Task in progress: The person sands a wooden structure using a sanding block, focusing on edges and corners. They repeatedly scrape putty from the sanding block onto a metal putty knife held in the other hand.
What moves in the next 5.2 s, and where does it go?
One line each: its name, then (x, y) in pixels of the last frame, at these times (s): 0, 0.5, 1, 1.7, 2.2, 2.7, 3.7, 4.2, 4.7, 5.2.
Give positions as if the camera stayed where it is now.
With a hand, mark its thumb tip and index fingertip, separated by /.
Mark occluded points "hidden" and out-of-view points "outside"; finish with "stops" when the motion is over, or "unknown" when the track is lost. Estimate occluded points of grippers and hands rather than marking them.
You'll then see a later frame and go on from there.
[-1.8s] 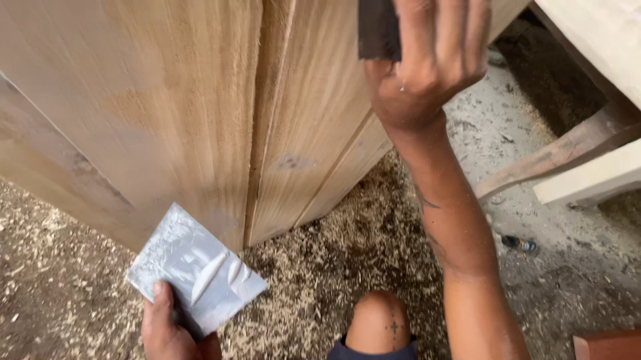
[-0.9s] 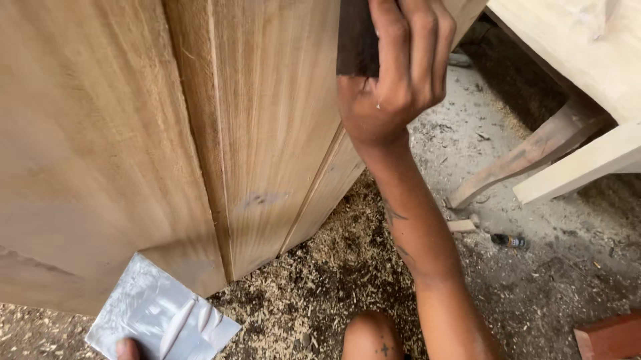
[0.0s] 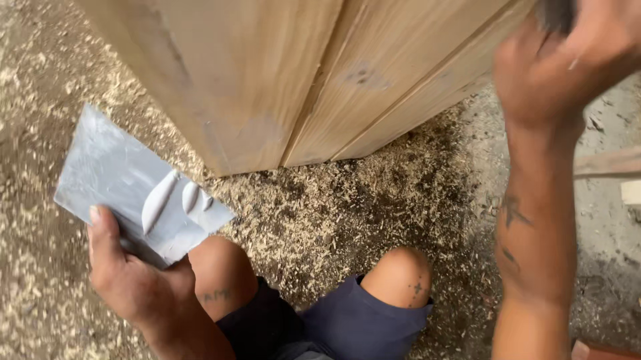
large metal putty plate: (135, 190) (155, 200) (148, 199) (112, 208) (120, 215) (120, 209) outside outside hidden hidden
small metal scraper: (380, 110) (302, 189) (175, 225) (171, 246) (160, 230) (174, 210) hidden outside outside hidden
left hand: (90, 211)/(107, 175) (107, 224)/(134, 217) (132, 224)/(165, 225) (90, 227)/(118, 218) (101, 240)/(115, 223) (94, 230)/(112, 209) unknown

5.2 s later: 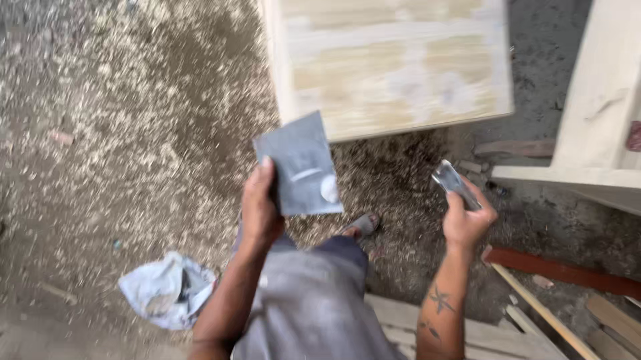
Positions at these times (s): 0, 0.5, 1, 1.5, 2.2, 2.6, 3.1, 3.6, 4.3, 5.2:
large metal putty plate: (299, 165) (122, 95) outside outside outside outside outside outside outside outside
small metal scraper: (455, 184) (283, 101) outside outside outside outside outside outside outside outside
left hand: (267, 156)/(286, 154) (80, 98)/(106, 94) outside outside outside outside outside outside outside outside
right hand: (452, 191)/(457, 175) (286, 105)/(278, 89) outside outside outside outside outside outside outside outside

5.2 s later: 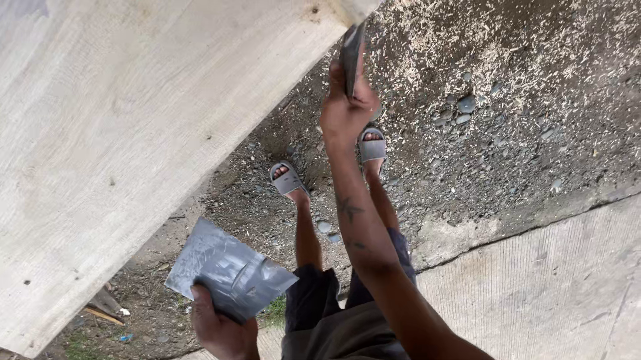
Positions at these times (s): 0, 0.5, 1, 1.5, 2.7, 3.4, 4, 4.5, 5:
large metal putty plate: (228, 272) (292, 224) (429, 149) (350, 210) (276, 234) (281, 141) (239, 103) (232, 84) (234, 78)
small metal scraper: (351, 58) (397, 164) (500, 124) (432, 173) (438, 161) (356, 36) (360, 49) (354, 41) (359, 23)
left hand: (192, 292)/(209, 262) (296, 241)/(275, 227) (411, 162)/(411, 152) (334, 226)/(341, 221) (267, 267)/(262, 234) (269, 151)/(264, 135) (235, 121)/(225, 103) (229, 104)/(217, 87) (231, 99)/(219, 82)
right hand: (335, 71)/(341, 54) (396, 168)/(395, 162) (499, 133)/(501, 114) (429, 179)/(426, 168) (442, 161)/(433, 159) (354, 42)/(361, 20) (361, 46)/(365, 30) (354, 38)/(357, 27) (360, 22)/(367, 10)

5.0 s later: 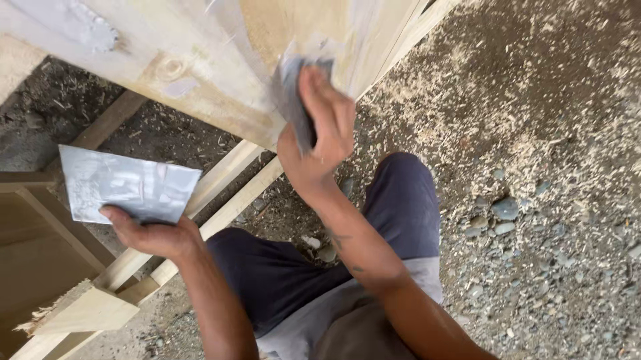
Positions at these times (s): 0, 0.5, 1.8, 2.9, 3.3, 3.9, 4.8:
large metal putty plate: (128, 187) (115, 180) (124, 174) (237, 209) (228, 225) (155, 199) (141, 224)
small metal scraper: (298, 100) (305, 162) (363, 101) (309, 243) (329, 228) (298, 147) (265, 168)
left hand: (104, 220)/(104, 192) (99, 210)/(97, 180) (102, 206)/(104, 179) (216, 242)/(221, 210) (208, 258)/(215, 228) (134, 238)/(138, 201) (138, 257)/(139, 225)
right hand: (306, 100)/(306, 76) (314, 154)/(304, 136) (358, 108)/(357, 77) (308, 250)/(308, 241) (329, 225)/(311, 219) (305, 162)/(299, 138) (268, 171)/(273, 154)

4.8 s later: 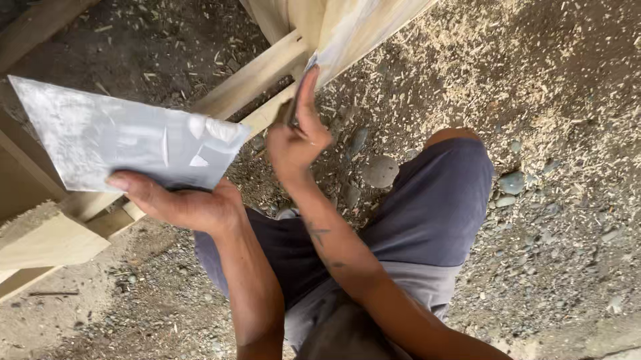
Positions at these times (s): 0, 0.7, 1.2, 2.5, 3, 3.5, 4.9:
large metal putty plate: (125, 140) (162, 117) (199, 132) (123, 95) (131, 75) (141, 72) (142, 66)
small metal scraper: (299, 92) (353, 86) (419, 118) hidden hidden hidden hidden
left hand: (123, 185)/(119, 141) (145, 172)/(149, 136) (157, 173)/(163, 127) (85, 161)/(124, 112) (87, 120)/(116, 83) (92, 107)/(120, 70) (101, 102)/(139, 75)
right hand: (298, 98)/(318, 72) (347, 100)/(355, 71) (413, 129)/(411, 100) unknown

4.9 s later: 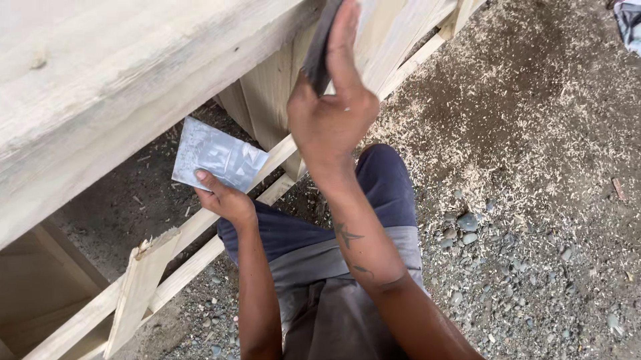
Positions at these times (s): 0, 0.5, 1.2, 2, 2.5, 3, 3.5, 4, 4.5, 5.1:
large metal putty plate: (217, 157) (218, 158) (304, 169) outside (30, 17) (82, 41) (284, 41) (343, 52) hidden outside
small metal scraper: (322, 45) (314, 51) (403, 206) outside outside outside (511, 71) (451, 94) outside outside
left hand: (200, 175)/(211, 164) (200, 177)/(209, 164) (284, 200)/(290, 180) outside unknown
right hand: (320, 67)/(352, 9) (317, 95)/(332, 31) (397, 211)/(388, 198) outside outside outside (467, 69)/(490, 52) (433, 123)/(425, 87) outside outside

